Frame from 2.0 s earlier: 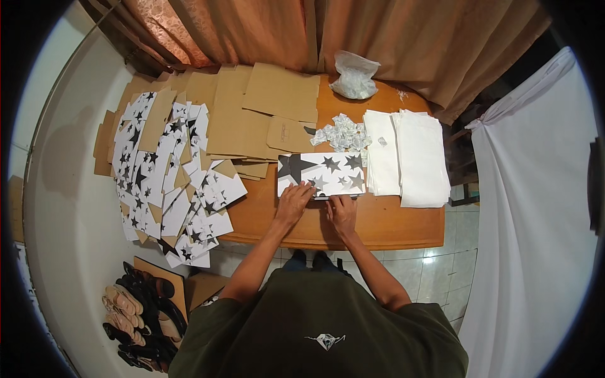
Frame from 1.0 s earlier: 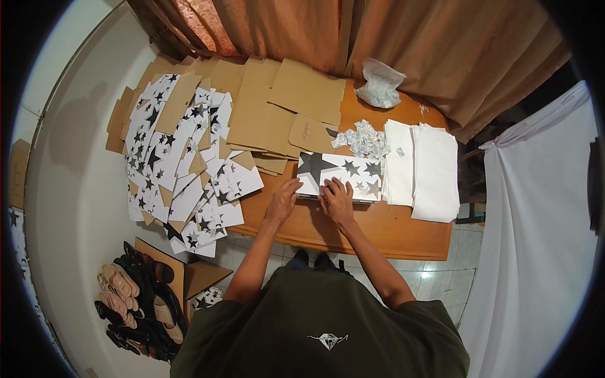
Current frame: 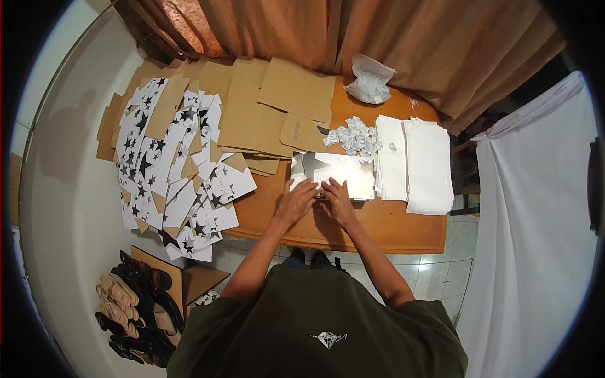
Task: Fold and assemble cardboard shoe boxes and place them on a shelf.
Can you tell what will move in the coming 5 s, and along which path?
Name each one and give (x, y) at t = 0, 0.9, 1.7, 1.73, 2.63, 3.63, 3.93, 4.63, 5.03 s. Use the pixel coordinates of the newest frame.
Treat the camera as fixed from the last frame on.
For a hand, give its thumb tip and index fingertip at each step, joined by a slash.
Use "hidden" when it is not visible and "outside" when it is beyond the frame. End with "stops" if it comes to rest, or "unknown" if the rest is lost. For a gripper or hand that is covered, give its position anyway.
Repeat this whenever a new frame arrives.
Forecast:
assembled star-patterned shoe box: (333, 176) (333, 176) (335, 176) (334, 176) (314, 195) (145, 377) hidden hidden hidden
left hand: (312, 201)/(317, 191) (325, 199)/(327, 193) (345, 209)/(348, 194) (345, 210)/(348, 194) (309, 229)/(291, 218) (180, 376)/(151, 375) unknown
right hand: (323, 205)/(320, 190) (336, 201)/(336, 195) (368, 169)/(377, 155) (366, 169)/(375, 154) (339, 193)/(342, 179) (181, 344)/(145, 322) unknown

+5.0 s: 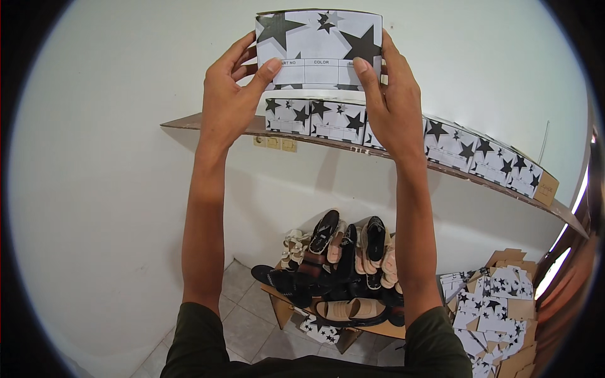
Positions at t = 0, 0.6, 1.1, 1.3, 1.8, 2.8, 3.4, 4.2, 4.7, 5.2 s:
assembled star-patterned shoe box: (319, 50) (241, 61) (227, 85) (230, 94) (241, 112) (254, 112) (253, 118) (253, 118) hidden hidden
left hand: (282, 58)/(257, 35) (218, 70)/(214, 52) (210, 90)/(208, 75) (215, 99)/(214, 84) (230, 116)/(230, 101) (247, 129)/(246, 113) (225, 171)/(235, 156) (343, 348)/(357, 346) (415, 361)/(420, 358) (468, 333)/(467, 330)
right hand: (359, 60)/(382, 36) (253, 65)/(280, 42) (234, 87)/(256, 69) (238, 97)/(260, 79) (248, 117)/(268, 101) (251, 131)/(263, 121) (250, 177)/(271, 162) outside outside (481, 373)/(491, 371)

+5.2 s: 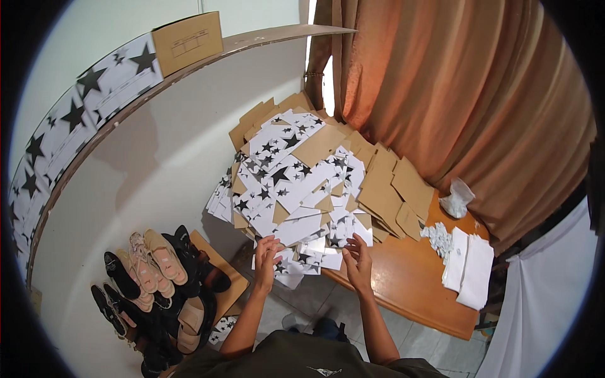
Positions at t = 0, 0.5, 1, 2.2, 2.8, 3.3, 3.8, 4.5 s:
star-patterned cardboard box blank: (300, 141) (300, 141) (300, 141) (314, 159) (401, 176) (465, 234) (459, 243) (446, 247)
left hand: (273, 245)/(273, 237) (292, 219)/(289, 217) (301, 183)/(297, 183) (315, 190)/(308, 186) (371, 204)/(357, 190) (426, 239)/(423, 232) (435, 247)/(429, 223) (430, 255)/(429, 228)
right hand: (343, 250)/(353, 234) (343, 205)/(345, 192) (329, 179)/(331, 171) (346, 180)/(349, 180) (418, 203)/(416, 200) (480, 252)/(479, 243) (463, 273)/(472, 265) (435, 256)/(449, 255)

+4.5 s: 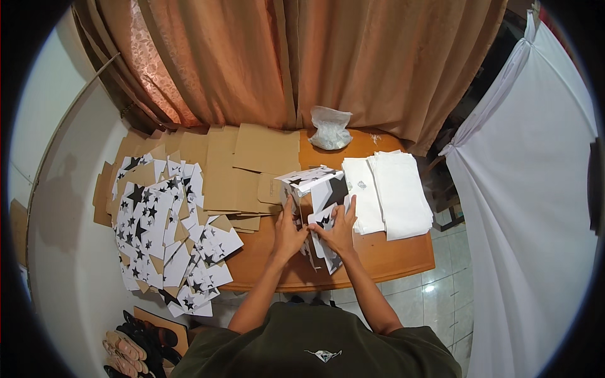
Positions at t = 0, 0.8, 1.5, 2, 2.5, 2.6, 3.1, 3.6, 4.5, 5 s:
star-patterned cardboard box blank: (313, 213) (318, 204) (316, 220) (304, 237) (305, 238) (309, 237) (308, 231) (305, 227) (321, 223) (306, 229)
left hand: (306, 226)/(287, 198) (298, 215)/(289, 184) (307, 248)/(274, 201) (278, 215)/(270, 218) (302, 220)/(288, 213) (309, 221)/(295, 208) (318, 229)/(301, 210) (318, 221)/(297, 206) (288, 232)/(286, 206) (283, 249)/(276, 216)
right hand: (309, 226)/(334, 211) (358, 212)/(352, 186) (346, 232)/(344, 215) (337, 251)/(334, 239) (348, 259)/(319, 237) (344, 253)/(317, 230) (320, 248)/(314, 218) (324, 231)/(319, 218) (350, 219)/(352, 211) (332, 235)/(339, 213)

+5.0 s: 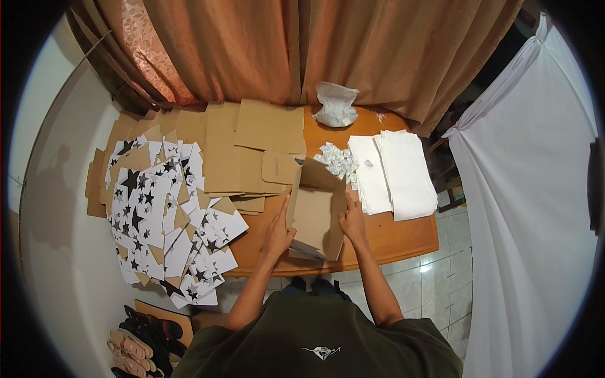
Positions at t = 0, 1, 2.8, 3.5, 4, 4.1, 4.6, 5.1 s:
left hand: (291, 230)/(284, 196) (316, 231)/(314, 211) (320, 235)/(312, 209) (320, 240)/(312, 209) (316, 238)/(311, 209) (315, 239)/(311, 211) (312, 238)/(310, 208) (312, 242)/(309, 211)
right hand: (341, 214)/(347, 192) (323, 214)/(334, 193) (326, 221)/(332, 202) (320, 236)/(335, 201) (323, 228)/(336, 198) (323, 226)/(334, 197) (320, 227)/(330, 198) (320, 227)/(328, 200)

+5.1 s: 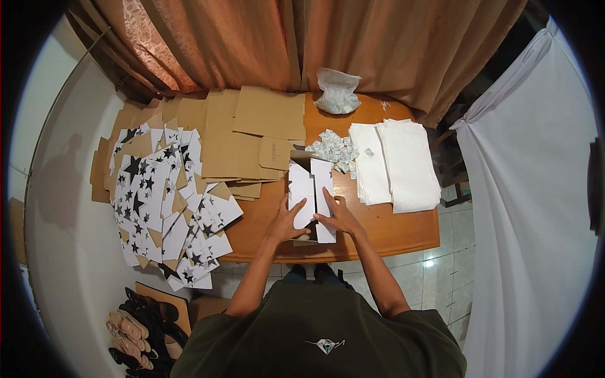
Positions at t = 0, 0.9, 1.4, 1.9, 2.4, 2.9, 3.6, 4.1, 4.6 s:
left hand: (307, 231)/(305, 199) (306, 232)/(303, 203) (306, 223)/(310, 200) (321, 233)/(318, 200) (326, 218)/(316, 189) (318, 223)/(317, 190) (312, 232)/(320, 193) (319, 228)/(321, 193) (323, 206)/(323, 184)
right hand: (315, 216)/(325, 189) (315, 211)/(333, 187) (322, 211)/(332, 190) (343, 205)/(344, 203) (331, 224)/(347, 193) (327, 225)/(329, 206) (328, 228)/(329, 203) (332, 229)/(332, 207) (332, 229)/(331, 215)

